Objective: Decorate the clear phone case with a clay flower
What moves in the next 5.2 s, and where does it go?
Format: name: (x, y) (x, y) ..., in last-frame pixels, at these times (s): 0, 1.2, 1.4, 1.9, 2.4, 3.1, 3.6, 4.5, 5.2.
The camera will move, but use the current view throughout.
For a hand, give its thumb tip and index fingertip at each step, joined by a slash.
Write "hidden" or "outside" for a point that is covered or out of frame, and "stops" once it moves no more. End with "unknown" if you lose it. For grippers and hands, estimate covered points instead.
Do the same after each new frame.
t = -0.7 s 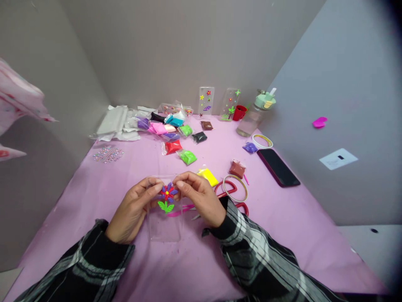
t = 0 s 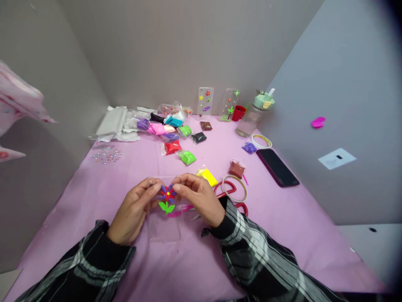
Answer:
left hand: (163, 184)/(163, 189) (166, 186)/(167, 191) (165, 186)/(166, 192) (165, 184)/(168, 189) (169, 190)/(166, 194) stops
right hand: (172, 186)/(173, 187) (171, 189)/(174, 192) (174, 186)/(176, 193) (181, 176)/(176, 185) stops

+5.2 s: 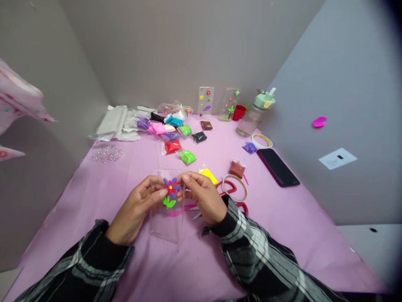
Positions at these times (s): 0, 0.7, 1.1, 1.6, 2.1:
clear phone case with large purple clay flower: (168, 206) (169, 197) (168, 197) (166, 197) (161, 185)
left hand: (169, 188)/(168, 185) (161, 182)/(163, 182) (162, 183)/(165, 182) (159, 182)/(162, 179) (145, 174)/(152, 168)
right hand: (182, 175)/(176, 183) (174, 188)/(178, 186) (173, 188)/(176, 187) (178, 179)/(177, 184) (174, 182)/(175, 180)

